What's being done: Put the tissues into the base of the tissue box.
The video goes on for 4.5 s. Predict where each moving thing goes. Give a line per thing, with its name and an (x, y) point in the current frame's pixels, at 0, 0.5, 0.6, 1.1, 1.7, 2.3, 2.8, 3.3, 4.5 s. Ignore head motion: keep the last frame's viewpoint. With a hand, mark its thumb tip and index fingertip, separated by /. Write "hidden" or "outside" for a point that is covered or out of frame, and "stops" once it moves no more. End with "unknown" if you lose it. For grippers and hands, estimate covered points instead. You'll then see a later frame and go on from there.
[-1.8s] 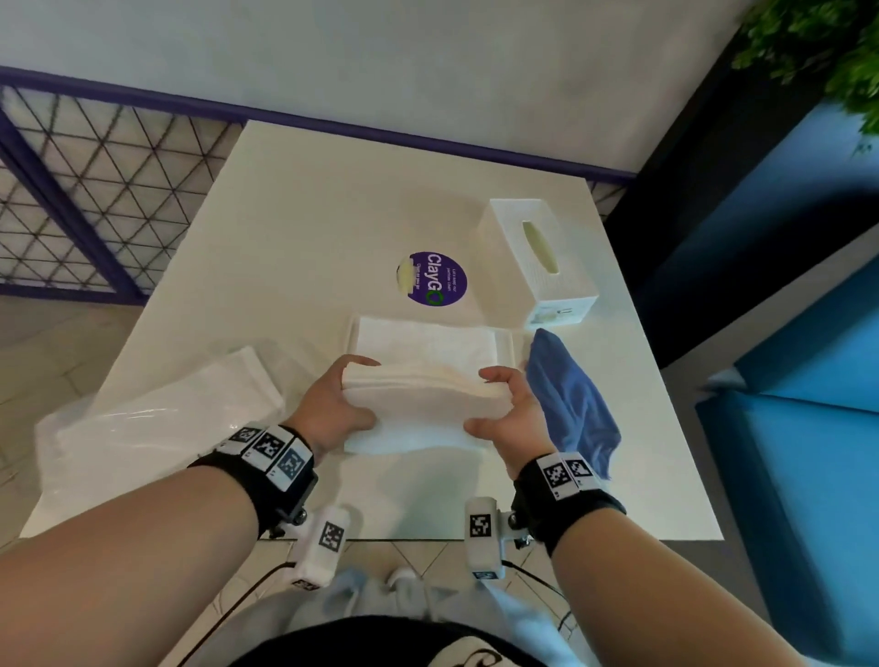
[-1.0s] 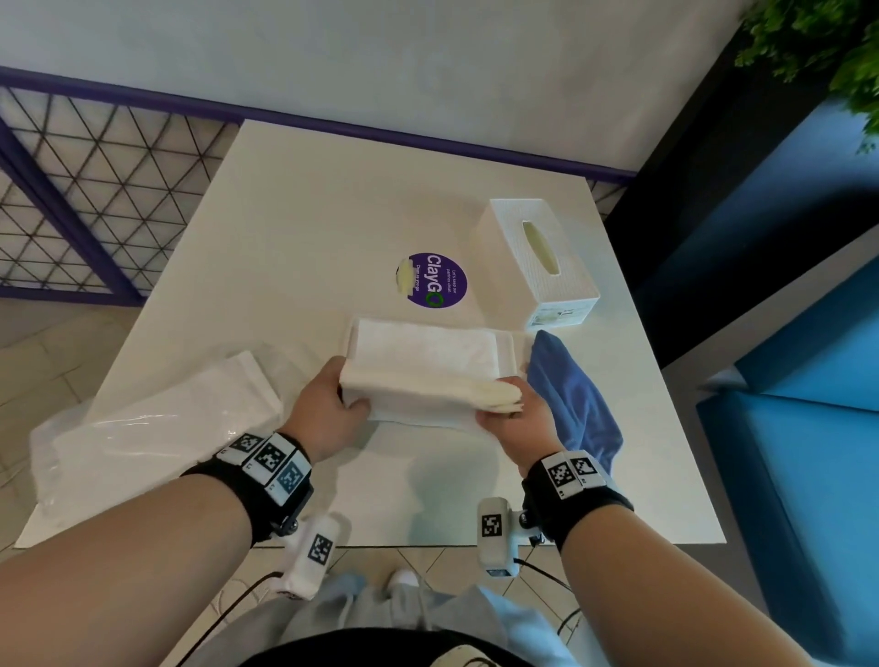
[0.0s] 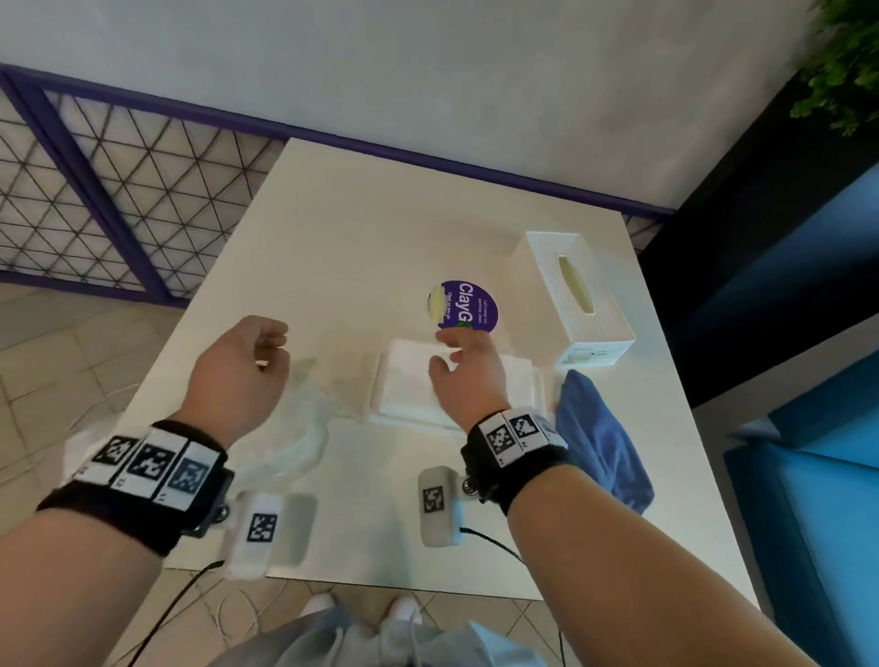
stack of white tissues: (191, 448) (191, 448) (185, 438) (190, 433) (221, 409) (412, 326) (426, 372) (401, 352) (452, 388)
clear plastic tissue wrapper: (268, 437) (216, 443) (208, 440) (198, 441) (212, 439) (272, 337) (264, 351) stops
left hand: (287, 350)/(286, 328) (261, 486)/(217, 379) (258, 482)/(212, 382) (259, 476)/(210, 379) (249, 485)/(214, 387) (298, 359)/(244, 338) (306, 329)/(377, 357) (305, 344)/(383, 368) (397, 382)/(378, 353)
right hand: (438, 355)/(438, 333) (273, 380)/(269, 393) (278, 393)/(283, 407) (253, 416)/(264, 416) (271, 364)/(274, 361) (469, 295)/(483, 300) (493, 365)/(493, 355) (475, 358)/(474, 345) (508, 396)/(533, 367)

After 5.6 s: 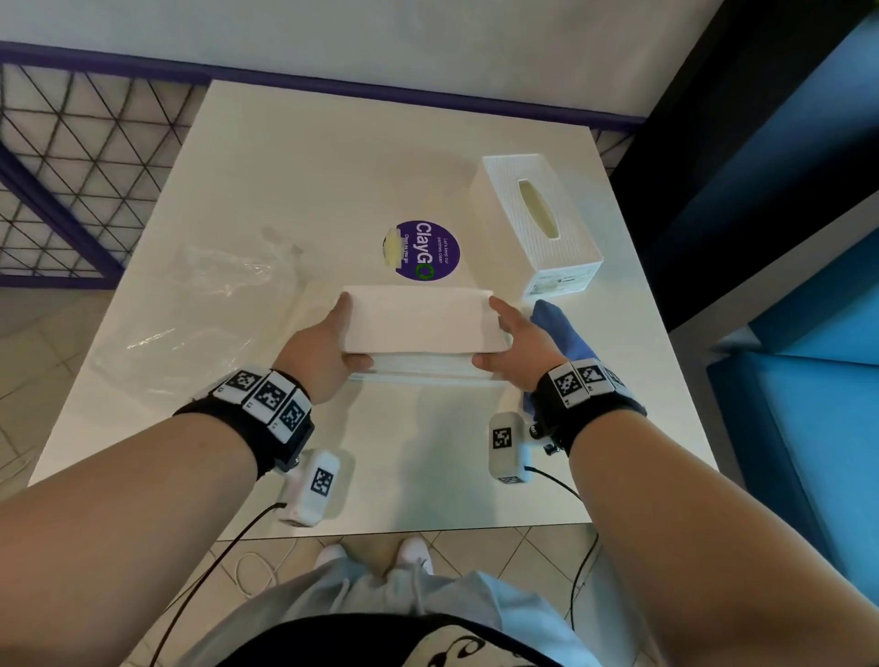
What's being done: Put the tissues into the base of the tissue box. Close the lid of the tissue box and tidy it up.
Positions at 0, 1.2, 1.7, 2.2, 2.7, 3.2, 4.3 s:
stack of white tissues: (423, 322) (413, 342) hidden hidden hidden hidden hidden
white slotted tissue box lid: (536, 223) hidden hidden hidden (415, 336) (414, 335) (404, 331)

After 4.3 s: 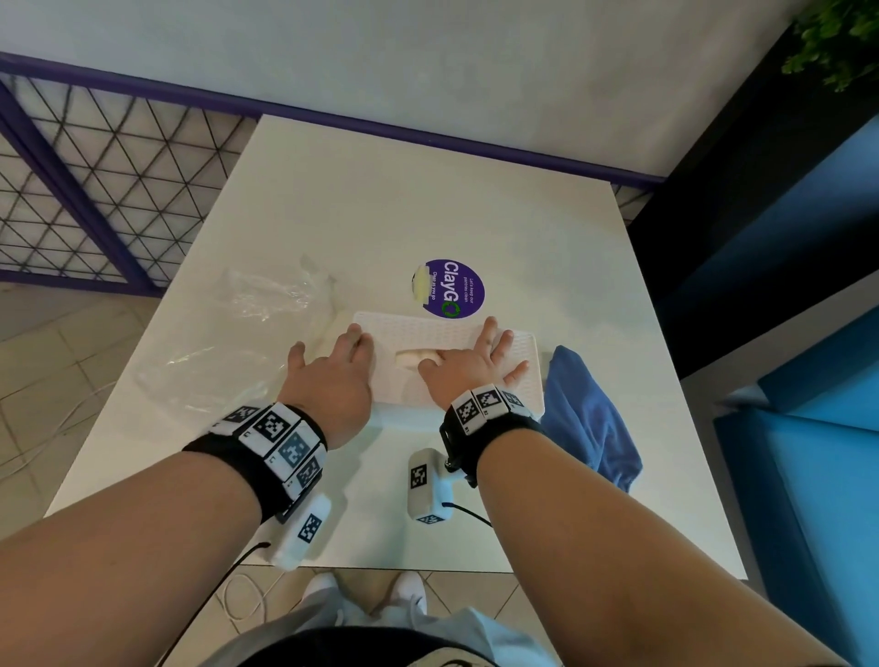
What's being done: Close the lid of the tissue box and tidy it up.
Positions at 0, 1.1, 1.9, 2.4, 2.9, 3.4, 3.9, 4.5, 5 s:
clear plastic tissue wrapper: (236, 340) (236, 340) (236, 340) (236, 340) (236, 340) (235, 377) (236, 371) (391, 388) (446, 391)
white slotted tissue box lid: (437, 366) (437, 366) (437, 366) (439, 350) (437, 319) stops
left hand: (355, 382)/(362, 335) (357, 384)/(361, 337) (362, 382)/(366, 338) (365, 398)/(374, 365) (364, 359)/(373, 306) (224, 406)/(171, 332) (210, 338)/(219, 345) (339, 366)/(355, 344) (409, 322)/(419, 349)
right hand: (428, 365)/(433, 372) (426, 360)/(425, 364) (445, 319)/(446, 315) (510, 387)/(513, 365) (509, 350)/(509, 326) (280, 358)/(312, 377) (294, 351)/(291, 333) (475, 308)/(434, 335) (481, 361)/(469, 338)

